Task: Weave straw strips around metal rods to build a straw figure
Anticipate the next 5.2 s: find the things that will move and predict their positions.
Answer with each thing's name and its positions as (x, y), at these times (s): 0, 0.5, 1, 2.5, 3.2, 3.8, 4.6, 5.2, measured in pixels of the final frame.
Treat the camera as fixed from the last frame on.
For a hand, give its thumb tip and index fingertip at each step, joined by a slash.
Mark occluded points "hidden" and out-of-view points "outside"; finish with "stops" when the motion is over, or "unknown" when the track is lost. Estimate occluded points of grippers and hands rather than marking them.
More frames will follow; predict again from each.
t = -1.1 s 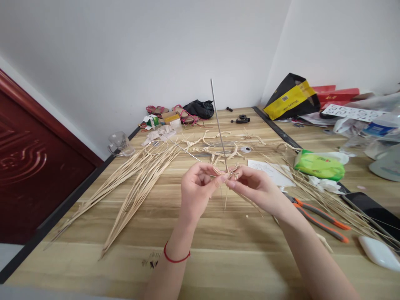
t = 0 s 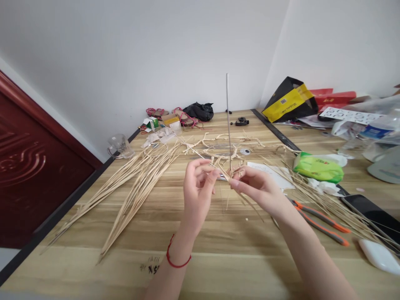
woven straw figure with metal rods: (231, 176) (235, 176) (239, 172) (226, 177) (227, 176) (227, 180) stops
left hand: (219, 169)/(211, 164) (237, 186)/(233, 191) (230, 204)/(225, 208) (223, 173)/(222, 173) (221, 171)/(230, 174) (219, 172)/(224, 185) (225, 177)/(221, 185) (214, 167)/(216, 182)
right hand: (229, 182)/(235, 186) (232, 177)/(237, 182) (238, 172)/(242, 179) (225, 190)/(228, 184) (228, 187)/(229, 185) (229, 191)/(230, 189) (226, 192)/(229, 189) (226, 189)/(227, 189)

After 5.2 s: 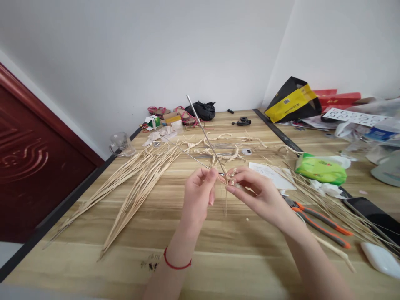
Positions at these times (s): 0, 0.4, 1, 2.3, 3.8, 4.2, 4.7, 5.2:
woven straw figure with metal rods: (227, 179) (229, 177) (229, 180) (228, 178) (234, 174) (235, 168) stops
left hand: (217, 166)/(219, 182) (226, 175)/(222, 169) (230, 181)/(214, 175) (229, 186)/(231, 171) (230, 181)/(221, 170) (229, 178)/(229, 170) (225, 188)/(240, 173) (229, 189)/(234, 178)
right hand: (228, 188)/(230, 189) (231, 185)/(232, 188) (225, 195)/(233, 189) (231, 182)/(227, 166) (238, 185)/(236, 178) (236, 174)/(238, 163) (238, 173)/(238, 169) (237, 174)/(238, 170)

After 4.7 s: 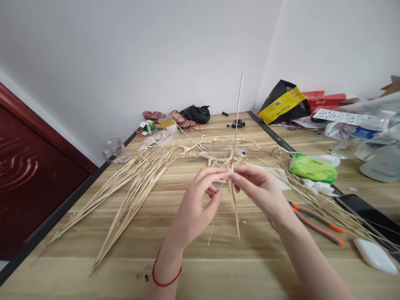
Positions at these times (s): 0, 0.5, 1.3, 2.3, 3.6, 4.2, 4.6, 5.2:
woven straw figure with metal rods: (230, 172) (231, 173) (221, 175) (219, 172) (222, 173) (223, 175) (224, 176) (229, 176)
left hand: (219, 193)/(233, 178) (224, 194)/(228, 182) (219, 176)/(218, 179) (219, 176)/(216, 179) (219, 179)/(219, 184) (220, 179)/(219, 181) (221, 178)/(222, 179) (227, 183)/(225, 187)
right hand: (231, 178)/(231, 173) (230, 179)/(231, 174) (227, 182)/(220, 175) (220, 182)/(217, 180) (224, 176)/(227, 186) (224, 179)/(229, 191) (224, 179)/(229, 192) (229, 174)/(237, 191)

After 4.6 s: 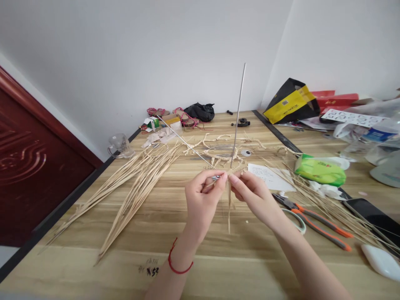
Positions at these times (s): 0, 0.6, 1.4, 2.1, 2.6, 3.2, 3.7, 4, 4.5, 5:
left hand: (226, 175)/(226, 176) (233, 181)/(230, 185) (230, 178)/(223, 177) (222, 173)/(222, 175) (227, 175)/(225, 175) (219, 177)/(223, 178) (225, 176)/(224, 177) (228, 178)/(226, 178) (228, 179)/(225, 179) (226, 181)/(224, 185)
right hand: (229, 176)/(234, 190) (235, 171)/(242, 189) (229, 177)/(236, 191) (228, 181)/(230, 186) (228, 178)/(233, 187) (230, 176)/(233, 181) (235, 174)/(236, 183) (232, 175)/(234, 185) (232, 174)/(235, 186) (232, 173)/(237, 190)

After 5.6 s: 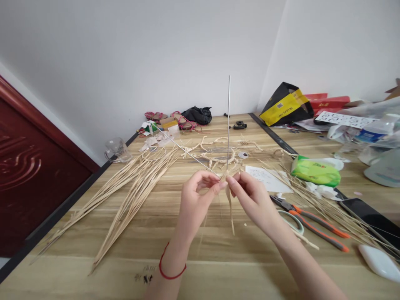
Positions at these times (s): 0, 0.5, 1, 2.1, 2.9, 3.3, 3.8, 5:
woven straw figure with metal rods: (226, 176) (222, 176) (224, 179) (225, 174) (227, 177) (216, 174) (214, 169) (225, 172)
left hand: (226, 184)/(219, 182) (219, 177)/(220, 180) (218, 177)/(220, 180) (222, 177)/(221, 180) (224, 188)/(219, 186) (211, 176)/(212, 176) (206, 171)/(205, 166) (225, 181)/(224, 181)
right hand: (228, 180)/(234, 194) (225, 182)/(226, 184) (225, 182)/(229, 186) (226, 175)/(233, 189) (227, 177)/(232, 191) (224, 179)/(220, 180) (222, 180)/(223, 178) (226, 181)/(233, 182)

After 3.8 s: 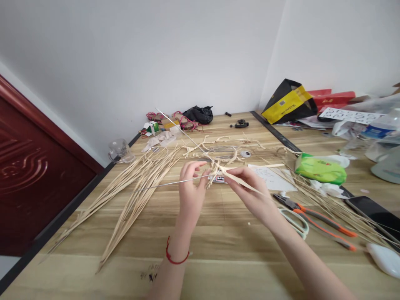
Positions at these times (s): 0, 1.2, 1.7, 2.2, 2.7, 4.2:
woven straw figure with metal rods: (217, 168) (228, 170) (224, 170) (223, 170) (220, 171) (223, 177)
left hand: (208, 170)/(208, 165) (228, 179)/(227, 180) (219, 176)/(219, 178) (216, 175)/(219, 176) (211, 174)/(211, 176) (199, 174)/(198, 171)
right hand: (225, 179)/(225, 177) (229, 180)/(236, 181) (226, 182)/(230, 180) (226, 180)/(229, 178) (223, 181)/(224, 181) (227, 180)/(223, 167)

